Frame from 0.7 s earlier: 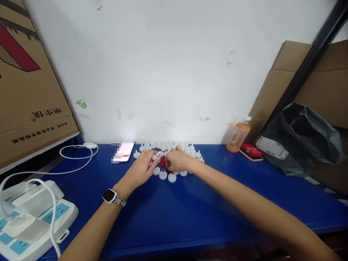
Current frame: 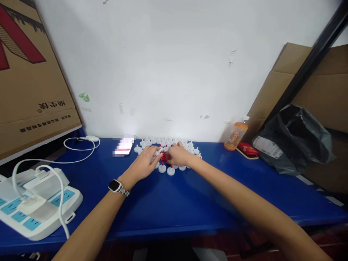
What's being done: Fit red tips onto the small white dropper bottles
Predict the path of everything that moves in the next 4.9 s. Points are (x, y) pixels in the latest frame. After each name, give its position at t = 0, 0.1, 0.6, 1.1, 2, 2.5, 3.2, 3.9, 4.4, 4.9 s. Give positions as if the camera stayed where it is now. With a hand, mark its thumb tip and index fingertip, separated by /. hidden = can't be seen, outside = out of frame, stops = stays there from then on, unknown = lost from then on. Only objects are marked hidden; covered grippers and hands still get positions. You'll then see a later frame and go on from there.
white dropper cap: (158, 152) (158, 152) (163, 154) (164, 150) (172, 160) (170, 160) (169, 159) (166, 156) (166, 155) (180, 142)
left hand: (162, 155)/(162, 152) (162, 155)/(162, 152) (167, 158)/(166, 157) (165, 155)/(164, 153) (175, 164)/(174, 162) (174, 164)/(174, 161) (173, 162)/(173, 158) (169, 159)/(169, 160) (168, 158)/(169, 159) (171, 157)/(170, 148)
right hand: (169, 161)/(171, 162) (169, 159)/(170, 161) (167, 148)/(169, 150) (171, 144)/(171, 149) (178, 166)/(184, 168) (191, 175)/(190, 176) (182, 168)/(182, 168) (171, 149)/(170, 151) (169, 150)/(168, 153) (182, 142)/(184, 144)

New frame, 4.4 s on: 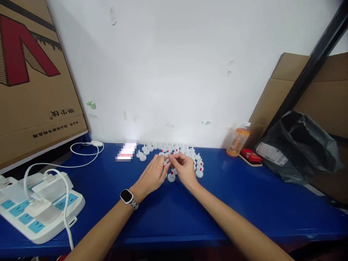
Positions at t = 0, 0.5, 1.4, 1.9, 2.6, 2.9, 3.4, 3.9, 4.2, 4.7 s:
white dropper cap: (166, 160) (180, 148) (181, 153) hidden hidden hidden hidden hidden hidden hidden
white dropper cap: hidden hidden hidden (160, 156) (161, 158) (163, 160) (162, 158) (160, 154) (154, 155) (146, 152)
left hand: (169, 164)/(169, 164) (171, 163)/(170, 154) (167, 155)/(166, 159) (163, 159)/(164, 156) (164, 160)/(165, 156) (167, 162)/(169, 157) (166, 161)/(167, 153) (149, 152)/(149, 150) (143, 153)/(144, 154) (138, 154)/(139, 154)
right hand: (170, 156)/(169, 159) (183, 147)/(184, 149) (183, 150)/(181, 150) (167, 156)/(166, 160) (168, 155)/(168, 157) (168, 153)/(168, 155) (165, 152)/(167, 158) (159, 146)/(160, 146) (154, 152)/(154, 152) (146, 149)/(146, 149)

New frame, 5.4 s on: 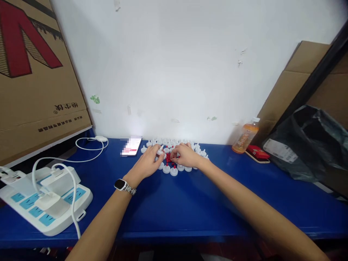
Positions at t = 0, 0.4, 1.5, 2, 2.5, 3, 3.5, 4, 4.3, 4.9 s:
white dropper cap: (160, 152) (163, 154) (175, 154) (180, 146) (162, 148) (155, 145) hidden hidden hidden hidden
white dropper cap: hidden hidden (148, 153) (148, 153) (148, 153) (148, 153) (162, 151) (160, 154) (162, 155) (165, 156)
left hand: (164, 154)/(162, 155) (166, 157)/(163, 159) (179, 160)/(177, 151) (176, 162)/(175, 163) (149, 149)/(149, 152) (145, 149)/(145, 150) (165, 155)/(165, 148) (165, 156)/(160, 159) (168, 157)/(164, 159) (170, 159)/(166, 161)
right hand: (172, 160)/(172, 161) (172, 158)/(173, 160) (179, 147)/(182, 149) (182, 141)/(183, 143) (164, 144)/(162, 145) (155, 142)/(155, 142) (169, 145)/(167, 148) (171, 160)/(171, 161) (172, 148)/(172, 147) (170, 148)/(173, 151)

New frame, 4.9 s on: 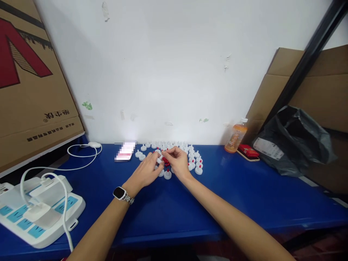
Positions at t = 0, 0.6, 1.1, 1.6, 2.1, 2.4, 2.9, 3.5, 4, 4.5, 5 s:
white dropper cap: (159, 159) (160, 158) (155, 147) (152, 151) hidden hidden hidden hidden hidden hidden hidden
white dropper cap: hidden hidden hidden (139, 156) (142, 155) (143, 155) (152, 157) (157, 158) (160, 159) (160, 159) (147, 158)
left hand: (163, 162)/(160, 164) (163, 161)/(162, 161) (155, 157)/(152, 147) (140, 156)/(140, 153) (140, 159)/(143, 156) (146, 156)/(147, 151) (157, 158)/(156, 157) (162, 160)/(161, 159) (165, 161)/(166, 154) (166, 162)/(163, 150) (137, 167)/(138, 166)
right hand: (163, 152)/(166, 154) (162, 149)/(166, 156) (158, 143)/(161, 144) (152, 147)/(151, 148) (146, 154)/(148, 153) (144, 152)/(149, 154) (166, 164)/(167, 165) (164, 150)/(164, 149) (165, 151)/(166, 158) (163, 152)/(167, 155) (147, 154)/(148, 154)

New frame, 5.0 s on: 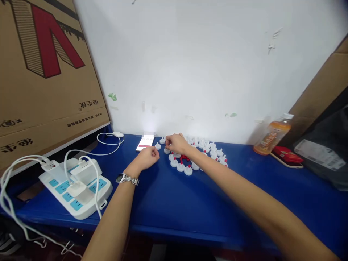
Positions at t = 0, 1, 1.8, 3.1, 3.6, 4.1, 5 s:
white dropper cap: (158, 146) (173, 146) (178, 152) (184, 152) (180, 136) (172, 144) hidden
left hand: (157, 158)/(158, 158) (178, 149)/(177, 147) (181, 155)/(181, 153) (188, 155)/(188, 151) (179, 152)/(174, 150) (178, 159)/(174, 160) (162, 152)/(162, 153)
right hand: (166, 146)/(168, 146) (179, 140)/(178, 144) (190, 159)/(191, 159) (189, 145)/(190, 150) (183, 133)/(184, 132) (173, 138)/(171, 138) (162, 138)/(163, 136)

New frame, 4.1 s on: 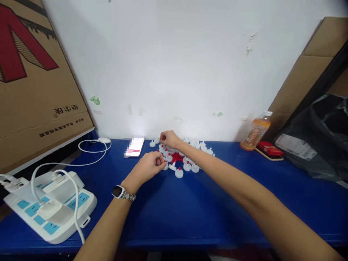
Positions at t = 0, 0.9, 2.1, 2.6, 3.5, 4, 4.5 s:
white dropper cap: (152, 144) (151, 144) (170, 158) (171, 158) (174, 158) (195, 143) (191, 154)
left hand: (168, 163)/(164, 164) (151, 157)/(151, 158) (172, 161)/(171, 160) (172, 161)/(171, 163) (176, 161)/(176, 157) (183, 147)/(183, 147) (175, 148)/(174, 150)
right hand: (163, 141)/(160, 141) (152, 141)/(152, 140) (180, 157)/(179, 160) (175, 152)/(176, 154) (176, 150)/(178, 154) (194, 140)/(192, 140) (189, 147)/(187, 148)

